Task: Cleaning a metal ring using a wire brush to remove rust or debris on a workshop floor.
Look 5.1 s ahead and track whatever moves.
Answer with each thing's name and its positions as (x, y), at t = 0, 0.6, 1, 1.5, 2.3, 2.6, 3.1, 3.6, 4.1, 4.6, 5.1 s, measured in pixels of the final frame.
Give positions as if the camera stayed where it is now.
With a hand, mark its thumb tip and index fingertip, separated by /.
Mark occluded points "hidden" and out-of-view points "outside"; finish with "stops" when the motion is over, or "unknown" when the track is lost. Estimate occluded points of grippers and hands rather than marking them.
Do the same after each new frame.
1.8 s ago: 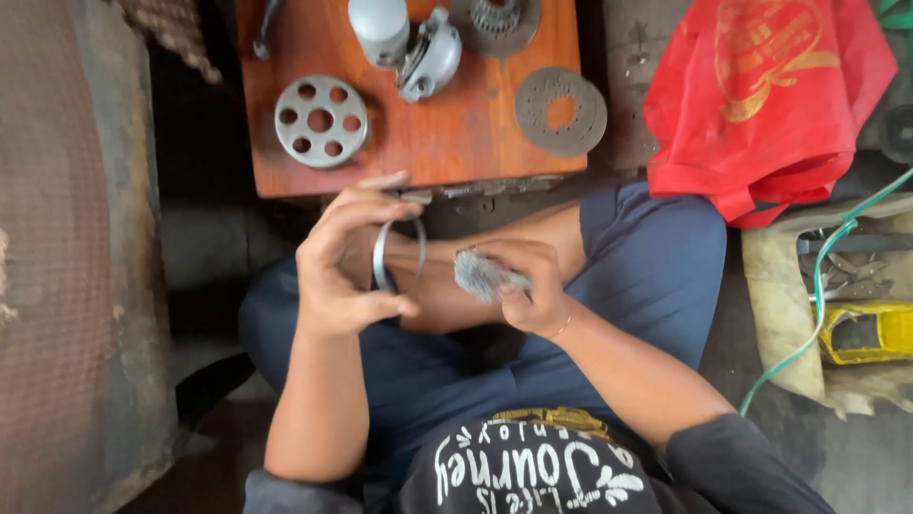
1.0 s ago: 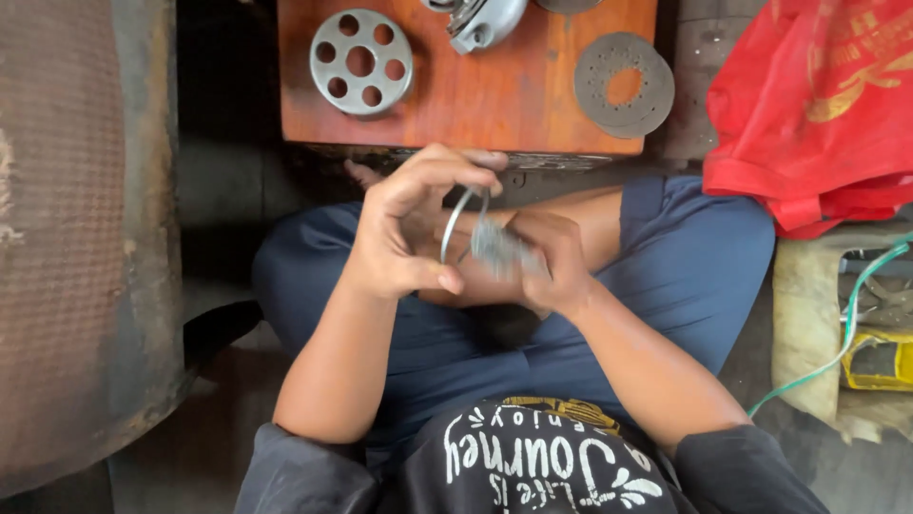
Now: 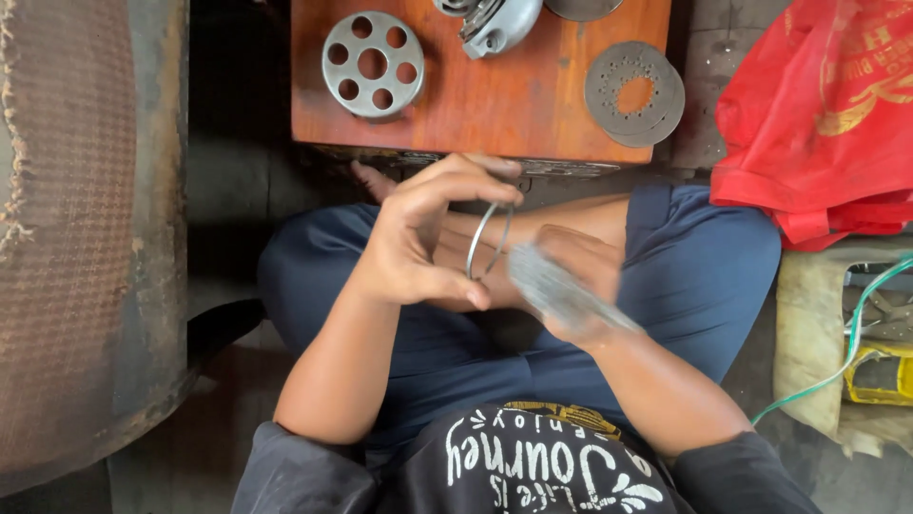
thin metal ring: (489, 240) (455, 225) (434, 202) (461, 208) (469, 217) (462, 201) (444, 219) (437, 222) (465, 223) (494, 218) (515, 259)
wire brush with red handle: (553, 288) (528, 257) (571, 237) (594, 244) (534, 246) (552, 232) (466, 240) (549, 242) (605, 282) (645, 216) (622, 204)
left hand: (485, 314)/(507, 191) (472, 296)/(477, 174) (437, 282)/(449, 157) (472, 282)/(479, 162) (477, 291)/(483, 167) (474, 282)/(477, 163) (462, 291)/(463, 175) (452, 295)/(452, 161) (466, 306)/(479, 175) (465, 214)/(515, 198) (524, 208)/(530, 267)
right hand: (533, 283)/(526, 272) (532, 283)/(526, 268) (546, 257)/(562, 275) (573, 253)/(571, 246) (525, 243)/(521, 247) (541, 243)/(517, 269) (499, 259)/(495, 272) (549, 264)/(545, 250) (536, 277)/(524, 276) (582, 238)/(582, 244) (533, 245)/(533, 245)

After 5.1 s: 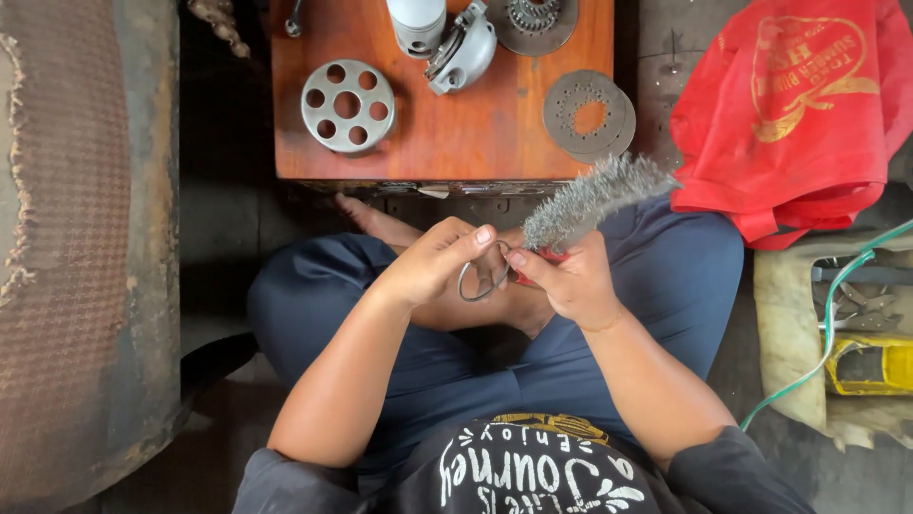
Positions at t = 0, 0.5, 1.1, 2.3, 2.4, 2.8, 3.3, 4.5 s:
thin metal ring: (485, 271) (516, 227) (488, 242) (482, 268) (480, 264) (491, 288) (513, 299) (517, 292)
wire brush with red handle: (578, 213) (593, 198) (603, 226) (533, 293) (514, 235) (586, 323) (570, 280) (607, 338)
left hand: (487, 223)/(502, 279) (522, 285)/(516, 187) (507, 291)/(503, 201) (483, 292)/(489, 206) (482, 292)/(492, 207) (497, 303)/(506, 232) (514, 315)/(527, 253) (528, 323)/(535, 258)
right hand: (500, 258)/(501, 257) (543, 225)/(538, 235) (592, 265)/(543, 260) (564, 296)/(528, 269) (576, 280)/(538, 264) (618, 308)/(540, 279) (608, 288)/(540, 274) (560, 313)/(533, 303)

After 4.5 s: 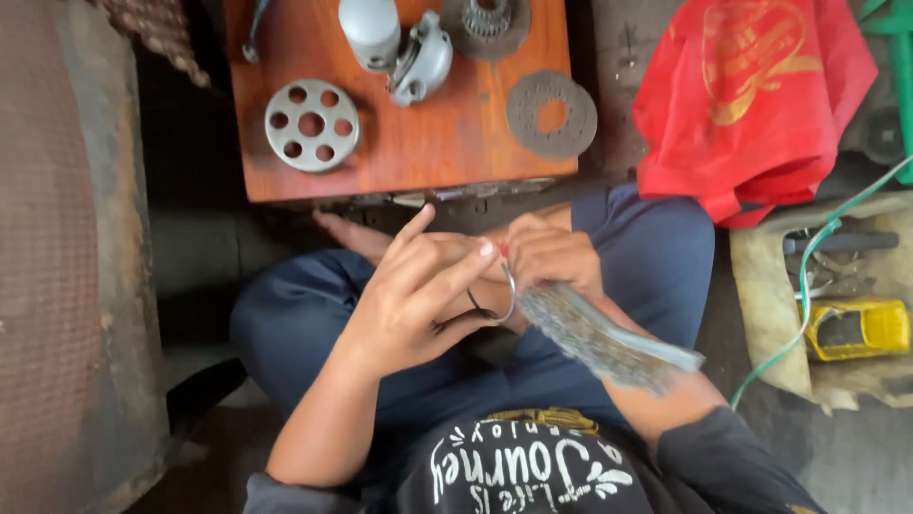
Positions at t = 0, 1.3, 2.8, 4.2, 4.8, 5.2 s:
thin metal ring: (491, 291) (507, 286) (512, 336) (505, 328) (492, 286) (484, 254)
wire brush with red handle: (585, 328) (585, 322) (540, 297) (552, 325) (556, 273) (589, 223)
left hand: (505, 321)/(503, 257) (514, 316)/(513, 247) (516, 329)/(508, 261) (503, 329)/(506, 275) (497, 304)/(487, 229) (478, 277)/(488, 196)
right hand: (536, 308)/(513, 300) (586, 306)/(529, 286) (512, 275)/(530, 278) (519, 283)/(524, 285) (529, 267)/(523, 263) (509, 268)/(511, 257)

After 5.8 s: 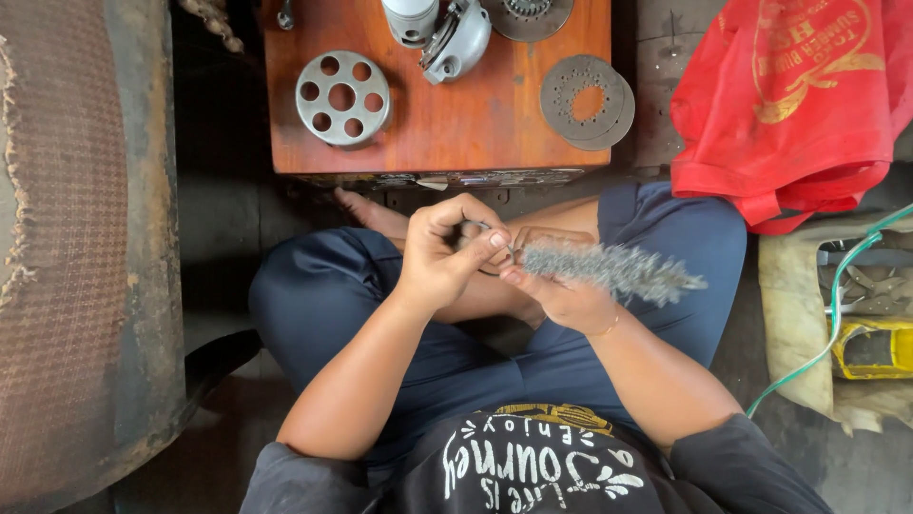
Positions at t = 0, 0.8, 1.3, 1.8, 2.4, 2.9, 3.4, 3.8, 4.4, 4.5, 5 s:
thin metal ring: (489, 248) (464, 262) (459, 259) (456, 255) (466, 239) (459, 253) (451, 262) (459, 262) (461, 270) (454, 256) (461, 271)
wire brush with red handle: (585, 266) (538, 333) (541, 312) (521, 272) (510, 275) (516, 291) (538, 302) (519, 310) (517, 301) (514, 287) (520, 293)
left hand: (508, 237)/(508, 234) (483, 231)/(480, 249) (481, 222)/(479, 238) (478, 226)/(474, 242) (485, 212)/(479, 229) (476, 215)/(472, 234) (472, 216)/(465, 236) (475, 221)/(470, 242) (482, 229)/(476, 248) (474, 225)/(469, 244) (483, 231)/(477, 248)
right hand: (507, 274)/(514, 275) (577, 332)/(513, 273) (581, 307)/(516, 263) (569, 285)/(514, 266) (548, 288)/(514, 266) (566, 289)/(513, 252) (571, 297)/(518, 260) (561, 310)/(509, 267) (551, 300)/(506, 274) (559, 299)/(511, 271) (558, 286)/(504, 264)

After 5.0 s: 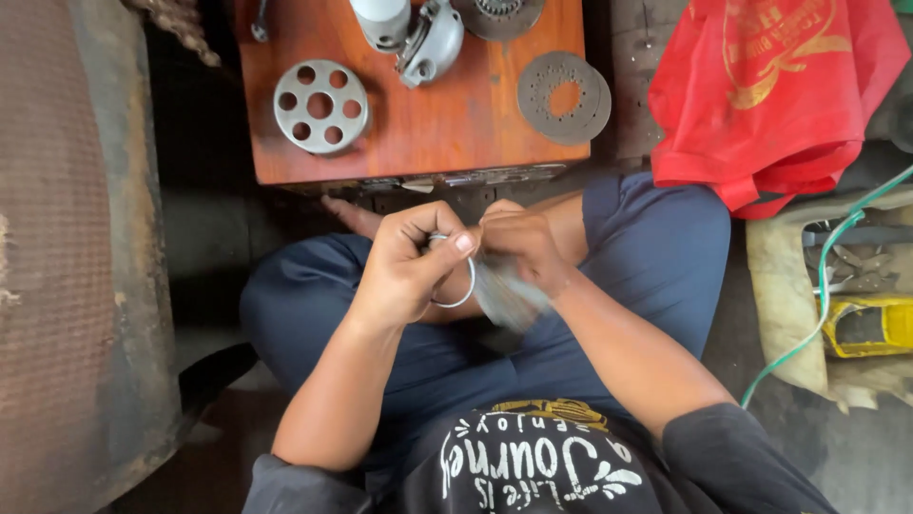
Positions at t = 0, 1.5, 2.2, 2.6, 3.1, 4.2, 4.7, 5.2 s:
thin metal ring: (448, 271) (445, 270) (436, 276) (445, 271) (437, 273) (425, 251) (425, 261) (426, 260)
wire brush with red handle: (506, 290) (499, 281) (520, 304) (516, 311) (523, 303) (477, 247) (497, 303) (519, 311)
left hand: (467, 230)/(462, 247) (463, 232)/(454, 252) (459, 238)/(450, 254) (471, 239)/(456, 257) (464, 235)/(455, 251) (450, 216)/(443, 235) stops
right hand: (541, 281)/(491, 262) (535, 280)/(500, 271) (544, 307)/(500, 274) (547, 300)/(489, 276) (549, 306)/(497, 272) (507, 263)/(492, 252) (529, 287)/(488, 262) (539, 300)/(493, 267)

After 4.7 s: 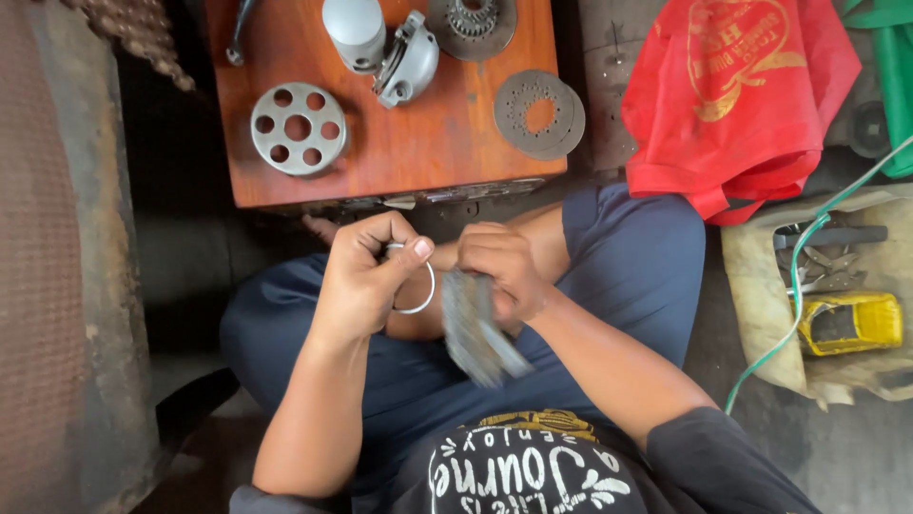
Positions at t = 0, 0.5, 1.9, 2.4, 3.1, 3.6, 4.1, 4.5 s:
thin metal ring: (407, 280) (408, 280) (409, 287) (424, 282) (389, 264) (351, 226) (371, 220) (382, 221)
wire brush with red handle: (476, 320) (498, 326) (489, 310) (479, 291) (474, 246) (438, 148) (441, 184) (441, 184)
left hand: (427, 239)/(417, 262) (429, 239)/(422, 260) (433, 254)/(422, 272) (446, 249)/(435, 266) (395, 221)/(393, 239) (330, 176)/(330, 212) (355, 175)/(357, 200) (371, 178)/(372, 202)
right hand: (507, 302)/(470, 278) (518, 314)/(475, 282) (519, 315)/(483, 288) (513, 293)/(479, 284) (477, 242)/(473, 235) (456, 163)/(473, 135) (629, 442)/(505, 398) (588, 326)/(522, 321)

